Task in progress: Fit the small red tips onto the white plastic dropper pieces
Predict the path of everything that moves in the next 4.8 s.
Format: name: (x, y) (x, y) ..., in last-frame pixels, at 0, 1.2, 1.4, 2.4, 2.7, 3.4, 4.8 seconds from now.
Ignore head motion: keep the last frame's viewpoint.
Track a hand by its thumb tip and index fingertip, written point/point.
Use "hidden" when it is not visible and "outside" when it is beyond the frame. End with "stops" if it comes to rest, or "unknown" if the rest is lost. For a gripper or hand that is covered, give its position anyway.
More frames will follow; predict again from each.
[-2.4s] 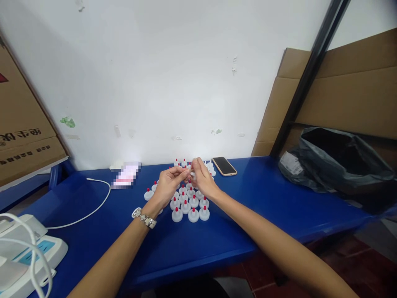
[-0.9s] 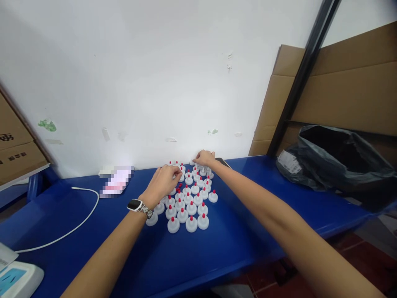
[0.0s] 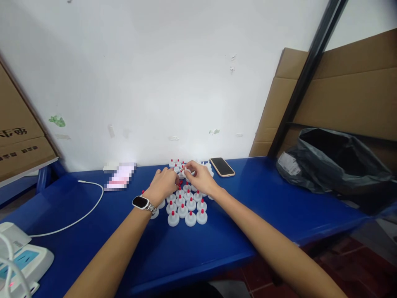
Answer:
white plastic dropper piece: (188, 172) (190, 179) (191, 175) (195, 160) (190, 167) hidden hidden
small red tip: hidden (186, 175) (187, 173) (192, 158) (187, 164) hidden hidden
white plastic dropper piece: hidden hidden hidden hidden hidden (197, 164) (188, 176)
left hand: (176, 185)/(178, 186) (188, 175)/(186, 176) (191, 175)/(188, 176) (180, 170)/(180, 174) (182, 174)/(183, 178) (184, 173)/(184, 176) (185, 168)/(185, 169)

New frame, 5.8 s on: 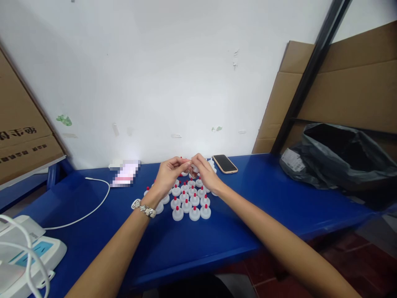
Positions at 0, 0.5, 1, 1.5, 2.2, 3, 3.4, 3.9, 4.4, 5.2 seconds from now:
white plastic dropper piece: (194, 169) (199, 157) (196, 163) hidden hidden hidden hidden hidden hidden hidden
small red tip: (190, 164) (195, 154) (195, 159) hidden hidden hidden hidden hidden hidden hidden
white plastic dropper piece: hidden hidden hidden (201, 158) (190, 168) (194, 168) stops
left hand: (191, 164)/(190, 165) (189, 164)/(188, 169) (191, 172)/(190, 176) (188, 169)/(188, 172) (185, 179)/(187, 179) (187, 166)/(188, 168) (188, 169)/(190, 169) (191, 190)/(192, 191) (193, 197)/(195, 195) (187, 178)/(185, 178)
right hand: (193, 157)/(193, 165) (196, 158)/(197, 158) (196, 158)/(198, 161) (202, 155)/(202, 156) (190, 168)/(189, 166) (195, 159)/(191, 167) stops

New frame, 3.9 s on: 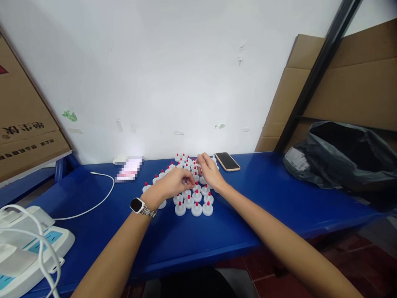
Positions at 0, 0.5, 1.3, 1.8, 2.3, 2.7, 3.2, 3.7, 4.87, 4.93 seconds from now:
white plastic dropper piece: (199, 166) (198, 166) (198, 167) (198, 167) (198, 166) (199, 165) (201, 167) (195, 157) hidden hidden
small red tip: hidden hidden (187, 171) (192, 167) (193, 162) (195, 162) (197, 164) (193, 154) hidden hidden
left hand: (194, 186)/(194, 187) (195, 193)/(197, 192) (190, 175)/(188, 174) (195, 170)/(193, 170) (194, 162)/(193, 163) (195, 163)/(194, 163) (199, 166)/(198, 166) (186, 157)/(186, 159) (186, 171)/(185, 174) (185, 174)/(184, 175)
right hand: (199, 156)/(198, 164) (198, 157)/(197, 166) (197, 156)/(196, 166) (198, 156)/(196, 165) (199, 154)/(197, 163) (201, 153)/(198, 162) (203, 153)/(200, 160) (198, 150)/(195, 156) (205, 156)/(203, 156) (201, 157)/(199, 158)

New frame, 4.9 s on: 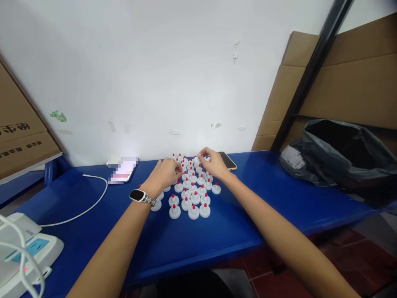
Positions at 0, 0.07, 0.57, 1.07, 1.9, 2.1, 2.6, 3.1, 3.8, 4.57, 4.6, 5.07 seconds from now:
white plastic dropper piece: (201, 158) (196, 160) (186, 167) (192, 167) (195, 166) (196, 166) (197, 162) (201, 162) hidden hidden hidden hidden
small red tip: hidden hidden hidden (182, 159) (189, 163) (191, 163) (195, 158) (197, 158) hidden hidden hidden hidden
white plastic dropper piece: hidden hidden hidden hidden hidden hidden hidden hidden (211, 164) (190, 169) (190, 169) (191, 166)
left hand: (181, 172)/(180, 175) (180, 175)/(179, 176) (178, 177)/(178, 177) (184, 161)/(183, 165) (191, 165)/(191, 165) (192, 165)/(193, 166) (178, 164)/(178, 167) (182, 176)/(183, 180) (200, 163)/(198, 169) (179, 172)/(179, 172) (179, 172)/(179, 172) (183, 166)/(183, 167)
right hand: (200, 157)/(198, 157) (195, 158)/(194, 158) (184, 166)/(184, 167) (194, 157)/(191, 165) (197, 154)/(194, 162) (198, 152)/(195, 161) (199, 151)/(194, 159) (204, 148)/(198, 160) (212, 167)/(213, 166) (188, 168)/(187, 167) (188, 169)/(187, 167) (189, 165)/(189, 167)

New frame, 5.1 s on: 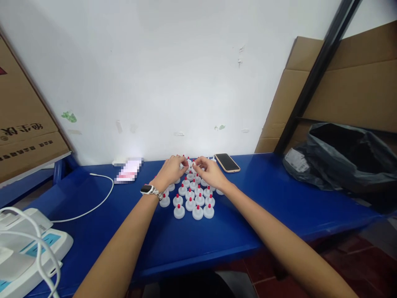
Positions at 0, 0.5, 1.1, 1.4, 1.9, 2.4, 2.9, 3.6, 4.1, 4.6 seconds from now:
small red tip: (187, 162) (190, 162) (196, 167) (195, 165) (196, 162) hidden hidden hidden hidden hidden
white plastic dropper piece: hidden hidden hidden hidden hidden (211, 163) (214, 163) (192, 170) (195, 167) (198, 169)
left hand: (188, 167)/(188, 167) (191, 163)/(191, 164) (197, 169)/(197, 171) (195, 166)/(195, 168) (184, 172)/(185, 175) (188, 170)/(189, 172) (206, 160)/(203, 164) (180, 173)/(180, 173) (189, 165)/(188, 166) (194, 164)/(192, 166)
right hand: (194, 166)/(194, 167) (200, 157)/(197, 167) (201, 157)/(198, 165) (199, 156)/(195, 163) (202, 156)/(196, 162) (212, 156)/(211, 161) (213, 164)/(214, 163) (190, 169)/(189, 168) (195, 164)/(195, 166) (199, 159)/(197, 166)

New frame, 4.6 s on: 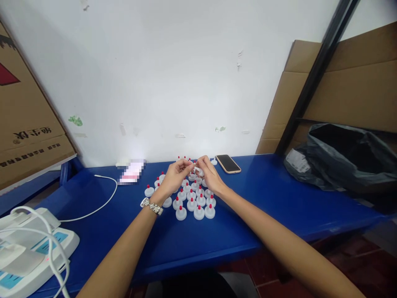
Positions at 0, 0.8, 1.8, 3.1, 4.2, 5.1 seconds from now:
white plastic dropper piece: hidden hidden (210, 162) (198, 164) (199, 170) (200, 166)
left hand: (195, 165)/(194, 168) (200, 167)/(198, 168) (196, 160)/(195, 163) (184, 170)/(185, 171) (196, 166)/(195, 169) (183, 165)/(184, 167)
right hand: (200, 160)/(198, 167) (202, 158)/(197, 165) (213, 158)/(213, 158) (196, 163)/(197, 165) (200, 160)/(196, 164) (203, 156)/(197, 161)

